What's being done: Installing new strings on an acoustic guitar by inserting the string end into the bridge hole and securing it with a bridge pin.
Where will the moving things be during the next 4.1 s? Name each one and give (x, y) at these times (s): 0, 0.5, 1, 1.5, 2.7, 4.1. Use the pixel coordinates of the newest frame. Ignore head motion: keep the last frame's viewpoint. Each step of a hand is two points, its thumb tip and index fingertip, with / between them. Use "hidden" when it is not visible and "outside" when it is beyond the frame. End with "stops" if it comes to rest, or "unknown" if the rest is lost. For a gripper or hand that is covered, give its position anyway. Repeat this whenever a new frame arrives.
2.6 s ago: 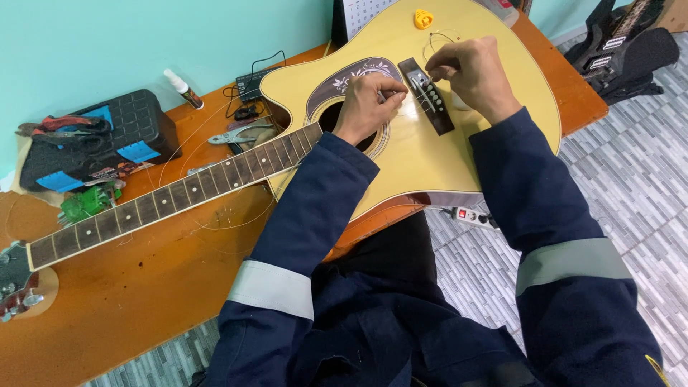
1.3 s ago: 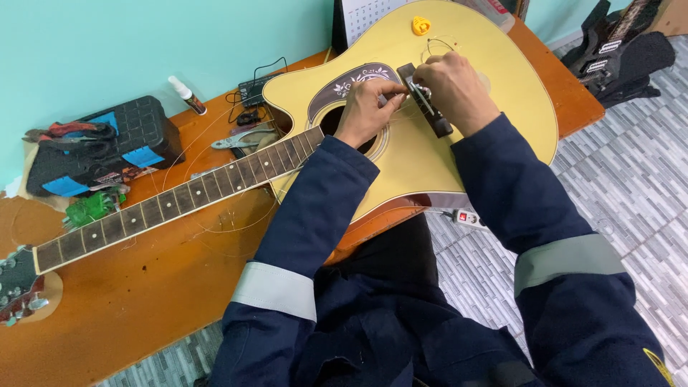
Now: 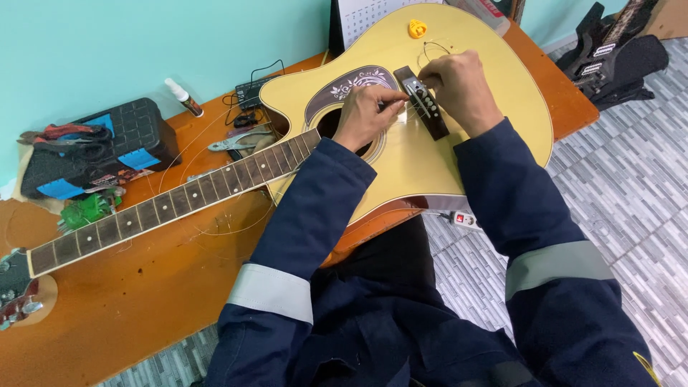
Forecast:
right hand: (429, 73)/(419, 78) (423, 79)/(421, 83) (415, 88)/(417, 90) (426, 75)/(423, 79) (421, 81)/(424, 86) (423, 74)/(426, 79)

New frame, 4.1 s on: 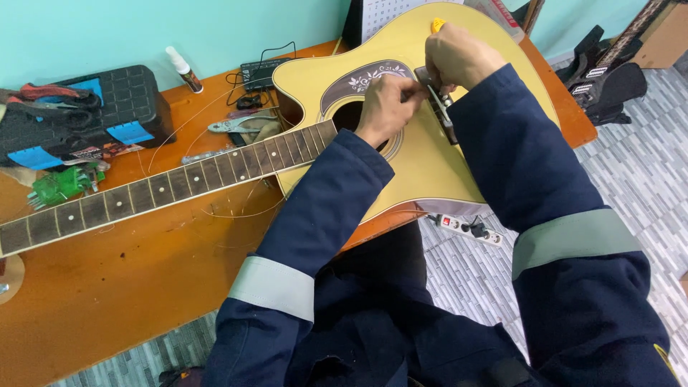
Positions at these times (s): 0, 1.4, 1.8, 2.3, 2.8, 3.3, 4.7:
small translucent plastic cup: (504, 116) (504, 116) (504, 116) (504, 116) (504, 116) (492, 103) (458, 91)
long thin guitar string: (243, 216) (234, 222) stops
left hand: (424, 94)/(426, 100) (427, 89)/(435, 78) (427, 91)/(434, 84) (434, 95)/(437, 73) (436, 94)/(440, 82) (436, 90)/(436, 86) (436, 95)/(439, 61)
right hand: (441, 74)/(444, 80) (485, 67)/(491, 60) (429, 68)/(431, 71) (432, 74)/(439, 66) (448, 69)/(455, 59) (467, 122)/(497, 73) (430, 101)/(435, 95)

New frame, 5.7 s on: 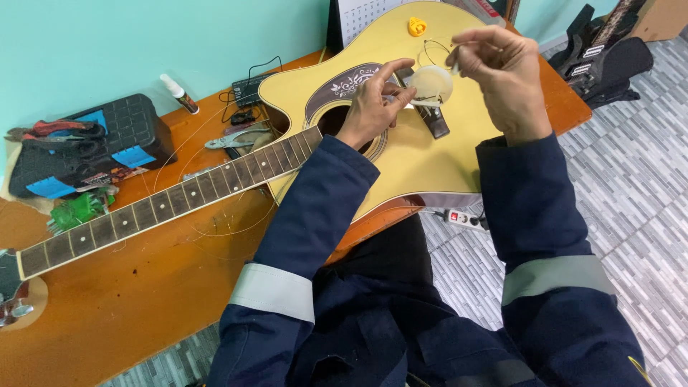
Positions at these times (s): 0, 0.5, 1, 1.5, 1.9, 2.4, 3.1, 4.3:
small translucent plastic cup: (431, 86) (430, 88) (427, 88) (431, 86) (431, 86) (475, 85) (467, 89) (467, 89)
white bridge pin: (456, 66) (465, 65) (474, 65) (484, 64) hidden hidden (447, 84) (414, 71)
left hand: (415, 91)/(413, 65) (417, 95)/(418, 66) (418, 95)/(417, 66) (415, 94)/(415, 67) (416, 91)/(415, 66) (404, 74)/(408, 65) (402, 75)/(412, 68) (413, 82)/(414, 71)
right hand: (454, 51)/(455, 42) (436, 89)/(435, 80) (447, 95)/(453, 102) (480, 69)/(484, 69) (453, 93)/(451, 93) (498, 84)/(498, 85) (453, 77)/(459, 71) (412, 61)/(434, 65)

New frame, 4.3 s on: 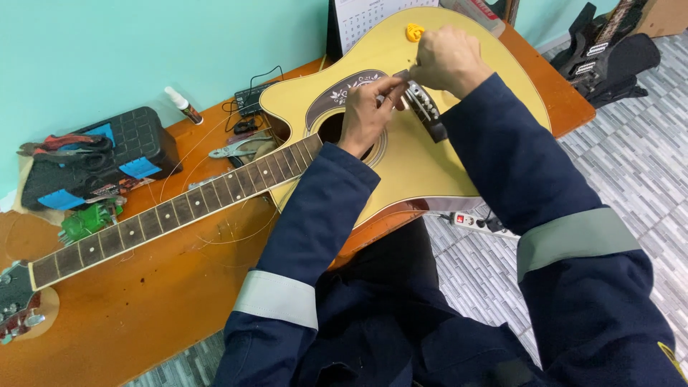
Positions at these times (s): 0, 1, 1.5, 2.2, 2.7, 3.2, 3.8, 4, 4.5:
white bridge pin: (411, 77) hidden hidden hidden hidden hidden (455, 82) (453, 81) (447, 79)
left hand: (408, 89)/(409, 79) (405, 87)/(407, 82) (402, 80)/(400, 75) (401, 82)/(400, 73) (397, 92)/(403, 75) (396, 95)/(405, 84) stops
right hand: (408, 68)/(430, 71) (410, 86)/(401, 72) (409, 89)/(405, 83) (407, 88)/(404, 85) (410, 77)/(407, 75) (412, 80)/(408, 79) (463, 79)/(444, 73) (463, 75)/(436, 81) (413, 86)/(416, 84)

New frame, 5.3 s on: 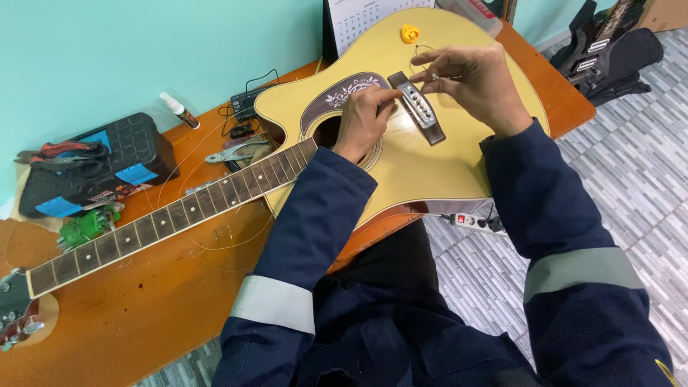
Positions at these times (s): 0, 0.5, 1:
right hand: (421, 85)/(429, 82) (439, 71)/(434, 66) (438, 65)/(422, 71)

